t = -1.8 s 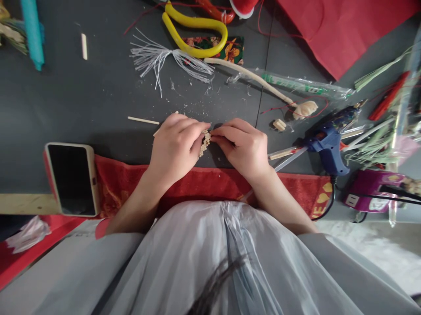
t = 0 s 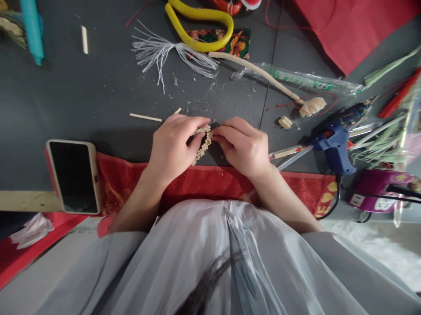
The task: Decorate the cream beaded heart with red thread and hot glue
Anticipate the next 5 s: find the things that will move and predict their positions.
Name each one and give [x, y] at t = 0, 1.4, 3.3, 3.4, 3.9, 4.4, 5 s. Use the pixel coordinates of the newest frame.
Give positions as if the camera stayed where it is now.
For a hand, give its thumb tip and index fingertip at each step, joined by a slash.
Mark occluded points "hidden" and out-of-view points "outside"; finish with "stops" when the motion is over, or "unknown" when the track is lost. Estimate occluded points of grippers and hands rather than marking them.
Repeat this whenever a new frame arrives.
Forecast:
blue hot glue gun: [334, 141] [334, 141] outside outside [269, 159] [258, 150] [259, 149]
left hand: [200, 130]/[207, 123] [192, 134]/[211, 116] [195, 128]/[205, 120] [193, 126]/[202, 120] [196, 131]/[203, 126] [198, 134]/[209, 130] [198, 134]/[209, 132]
right hand: [218, 132]/[210, 136] [215, 135]/[206, 128] [379, 166]/[358, 162] [376, 175]/[360, 173] [249, 169]/[254, 182] [245, 162]/[248, 177] [244, 161]/[250, 177]

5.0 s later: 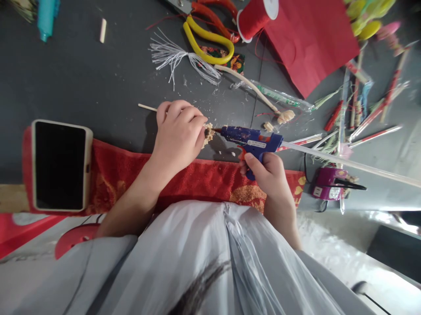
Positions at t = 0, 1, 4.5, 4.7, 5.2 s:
blue hot glue gun: [254, 142] [255, 142] hidden hidden [312, 138]
long cream stem with flower head: [254, 88] [254, 88] [277, 85] [271, 81] [347, 14]
clear wrapper with green print: [278, 95] [278, 95] [284, 89] [267, 85] [305, 73]
left hand: [203, 127]/[211, 128] [209, 137]/[218, 116] [208, 134]/[210, 126] stops
right hand: [240, 154]/[244, 169] [241, 155]/[244, 170] [295, 105]/[289, 103] [281, 97]/[277, 97] [339, 51]/[331, 54]

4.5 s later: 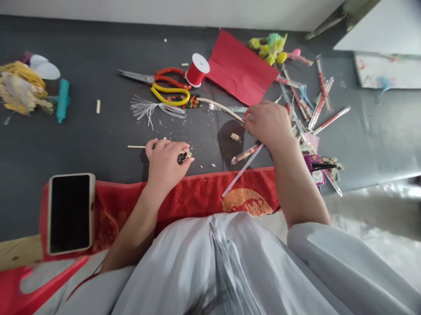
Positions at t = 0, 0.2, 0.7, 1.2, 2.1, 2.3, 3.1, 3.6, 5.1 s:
long cream stem with flower head: [227, 110] [223, 109] [253, 64] [230, 56] [244, 62] stops
clear wrapper with green print: [237, 110] [225, 110] [249, 96] [250, 92] stops
right hand: [249, 119]/[246, 117] [237, 116]/[237, 115] [263, 79]/[262, 80] [230, 61]/[228, 62] [195, 156]/[187, 150] [195, 155]/[187, 152] [195, 154]/[187, 151] [196, 153]/[191, 157] [193, 153]/[187, 155]

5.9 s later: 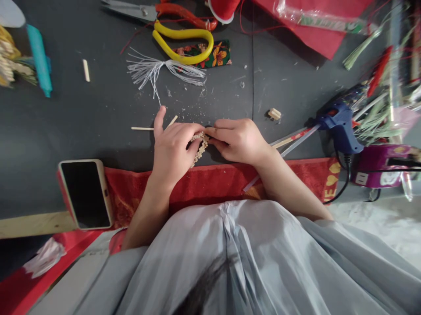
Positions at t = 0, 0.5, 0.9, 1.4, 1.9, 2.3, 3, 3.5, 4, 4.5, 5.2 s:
cream beaded heart: [199, 146] [199, 145] [189, 149] [186, 149] [186, 150] [192, 149] stops
left hand: [197, 135]/[203, 134] [197, 136]/[207, 132] [175, 126]/[187, 122] [139, 137]/[152, 132] [162, 157]/[165, 148] [171, 159]/[165, 143] [167, 165]/[167, 154] [199, 176]/[197, 163] [208, 190]/[209, 176] [189, 193]/[191, 181] [181, 191]/[185, 180]
right hand: [210, 137]/[205, 141] [211, 137]/[202, 137] [211, 140]/[198, 128] [210, 140]/[197, 136] [211, 140]/[201, 134] [217, 136]/[204, 130] [290, 153]/[289, 161] [326, 171]/[320, 175] [300, 165]/[292, 166] [275, 138]/[268, 134] [279, 118]/[265, 104]

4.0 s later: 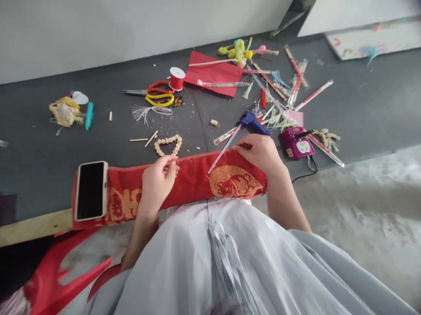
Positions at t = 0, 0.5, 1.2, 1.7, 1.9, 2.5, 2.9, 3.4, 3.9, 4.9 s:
left hand: [174, 163]/[178, 160] [163, 167]/[167, 166] [159, 169]/[163, 167] [159, 167]/[163, 165] [161, 167]/[165, 165] [167, 165]/[170, 164] [153, 169]/[159, 167] [145, 182]/[153, 174] [152, 174]/[158, 169] [194, 161]/[192, 160]
right hand: [236, 147]/[235, 150] [219, 136]/[216, 135] [221, 126]/[212, 121] [229, 124]/[224, 121] [242, 124]/[238, 121] [244, 149]/[241, 147] [223, 149]/[221, 146] [215, 149]/[214, 148] [219, 153]/[215, 155] [262, 136]/[262, 135]

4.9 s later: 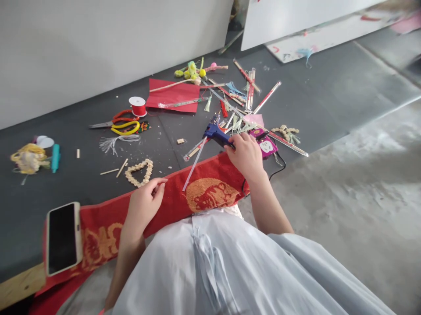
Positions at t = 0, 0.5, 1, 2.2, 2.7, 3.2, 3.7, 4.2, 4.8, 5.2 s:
blue hot glue gun: [216, 134] [219, 130] hidden [274, 114] [287, 105] [254, 112] [210, 122] [197, 130] [195, 129] [190, 131]
left hand: [164, 185]/[166, 183] [163, 186]/[166, 184] [159, 187]/[164, 185] [215, 121]/[218, 118] [224, 98]/[225, 94] [193, 101]/[195, 102] [115, 128]/[127, 126] [133, 137]/[142, 134] [158, 129]/[161, 117] [122, 125]/[128, 123]
right hand: [227, 147]/[228, 145] [228, 136]/[227, 133] unknown

